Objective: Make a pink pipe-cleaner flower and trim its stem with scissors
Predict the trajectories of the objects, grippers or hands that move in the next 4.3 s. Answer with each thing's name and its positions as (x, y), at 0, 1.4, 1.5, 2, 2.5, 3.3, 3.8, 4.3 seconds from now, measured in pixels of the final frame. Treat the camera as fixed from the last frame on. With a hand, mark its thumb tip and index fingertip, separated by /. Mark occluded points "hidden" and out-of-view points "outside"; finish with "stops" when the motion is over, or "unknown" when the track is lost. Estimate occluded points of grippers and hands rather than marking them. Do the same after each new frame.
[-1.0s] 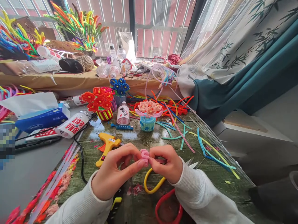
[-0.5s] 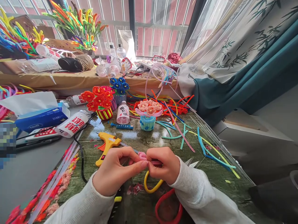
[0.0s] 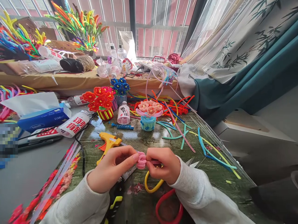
left hand: (143, 156)/(139, 165) (140, 163)/(135, 172) (140, 163)/(135, 172) (137, 161)/(133, 173) (136, 162)/(136, 179) (139, 167)/(136, 172) (144, 166)/(140, 173) (142, 167)/(140, 172)
right hand: (149, 163)/(155, 168) (146, 166)/(152, 174) (146, 166)/(153, 175) (145, 165)/(149, 175) (145, 163)/(149, 174) (143, 164)/(147, 173) (146, 165)/(151, 175) (147, 165)/(151, 174)

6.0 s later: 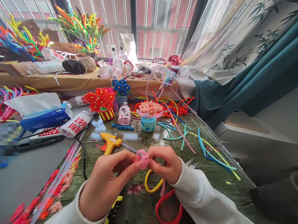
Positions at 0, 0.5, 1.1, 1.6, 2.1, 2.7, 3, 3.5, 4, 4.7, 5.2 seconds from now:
left hand: (143, 166)/(141, 170) (145, 166)/(144, 173) (141, 164)/(143, 169) (139, 168)/(140, 163) (141, 165)/(144, 167) (137, 161)/(140, 167) (137, 161)/(139, 171) (136, 162)/(141, 167) (139, 163)/(142, 170) (144, 164)/(143, 172) (142, 167)/(143, 167)
right hand: (145, 161)/(149, 170) (147, 163)/(151, 171) (147, 162)/(150, 171) (148, 157)/(152, 167) (145, 155)/(148, 167) (148, 157)/(148, 167) (149, 159)/(149, 169) (149, 158)/(150, 169) (149, 158)/(150, 168) (149, 159)/(151, 168) (145, 162)/(150, 172)

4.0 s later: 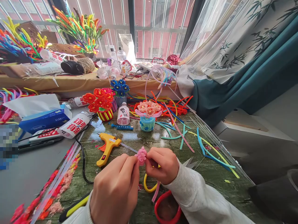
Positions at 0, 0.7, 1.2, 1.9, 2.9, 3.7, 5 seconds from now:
pink pipe-cleaner flower with stem: (142, 156) (142, 154) (143, 160) (141, 160) (143, 158) (143, 155) (141, 162)
left hand: (136, 162)/(140, 170) (141, 163)/(141, 172) (140, 166)/(141, 167) (143, 163)/(138, 171) (143, 159)/(139, 167) (143, 159)/(142, 165) (140, 161)/(137, 168)

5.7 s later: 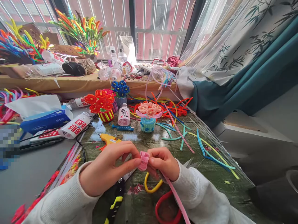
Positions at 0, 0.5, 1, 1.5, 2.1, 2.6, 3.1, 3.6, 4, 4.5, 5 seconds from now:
pink pipe-cleaner flower with stem: (143, 161) (142, 161) (143, 162) (145, 161) (144, 161) (143, 162) (143, 159) (145, 153) stops
left hand: (142, 160)/(139, 165) (140, 163)/(139, 169) (145, 161)/(136, 171) (147, 162)/(143, 169) (145, 162)/(143, 169) (142, 162)/(140, 172) (139, 158)/(135, 172) (143, 157)/(141, 169) (147, 158)/(144, 169) (136, 153)/(139, 157) (142, 155)/(142, 158)
right hand: (148, 160)/(152, 170) (146, 159)/(152, 170) (146, 160)/(151, 171) (148, 159)/(153, 169) (146, 160)/(152, 170) (146, 161)/(152, 172) (145, 159)/(150, 168) (144, 160)/(151, 168) (144, 159)/(151, 166) (151, 151)/(155, 163) (149, 149)/(154, 159)

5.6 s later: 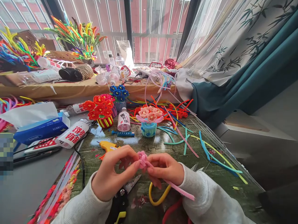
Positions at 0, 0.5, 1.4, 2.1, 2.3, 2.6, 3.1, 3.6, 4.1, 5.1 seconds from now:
pink pipe-cleaner flower with stem: (143, 160) (138, 149) (152, 148) (141, 145) (146, 150) (147, 151) (150, 153) (152, 156) stops
left hand: (140, 162)/(139, 167) (138, 152)/(137, 156) (150, 159)/(148, 159) (143, 153)/(142, 155) (147, 158)/(146, 158) (149, 160)/(148, 160) (149, 161)/(149, 161) (147, 162)/(148, 163) (147, 163)/(149, 163) (145, 162)/(148, 162)
right hand: (148, 170)/(143, 173) (147, 163)/(141, 156) (152, 154)/(149, 159) (153, 155)/(149, 155) (154, 151)/(153, 148) (150, 155)/(152, 148) (148, 162)/(149, 153) (150, 164)/(149, 157) (150, 167)/(148, 158) (151, 167)/(147, 157)

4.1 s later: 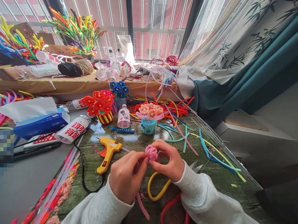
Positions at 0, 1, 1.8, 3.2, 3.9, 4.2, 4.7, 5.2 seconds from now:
pink pipe-cleaner flower with stem: (151, 153) (151, 153) (149, 152) (151, 151) (149, 154) (148, 154) (147, 153) (145, 156)
left hand: (146, 159)/(148, 160) (144, 158)/(148, 158) (143, 159)/(145, 158) (145, 160)/(148, 160) (148, 160)/(150, 161) (148, 161)/(150, 162) (147, 158)/(146, 164) (148, 160)/(144, 164)
right hand: (149, 163)/(147, 155) (150, 163)/(146, 154) (149, 164)/(146, 153) (149, 157)/(146, 158) (150, 155)/(144, 155) (150, 156)/(144, 156) (149, 156)/(147, 158) (149, 159)/(149, 164)

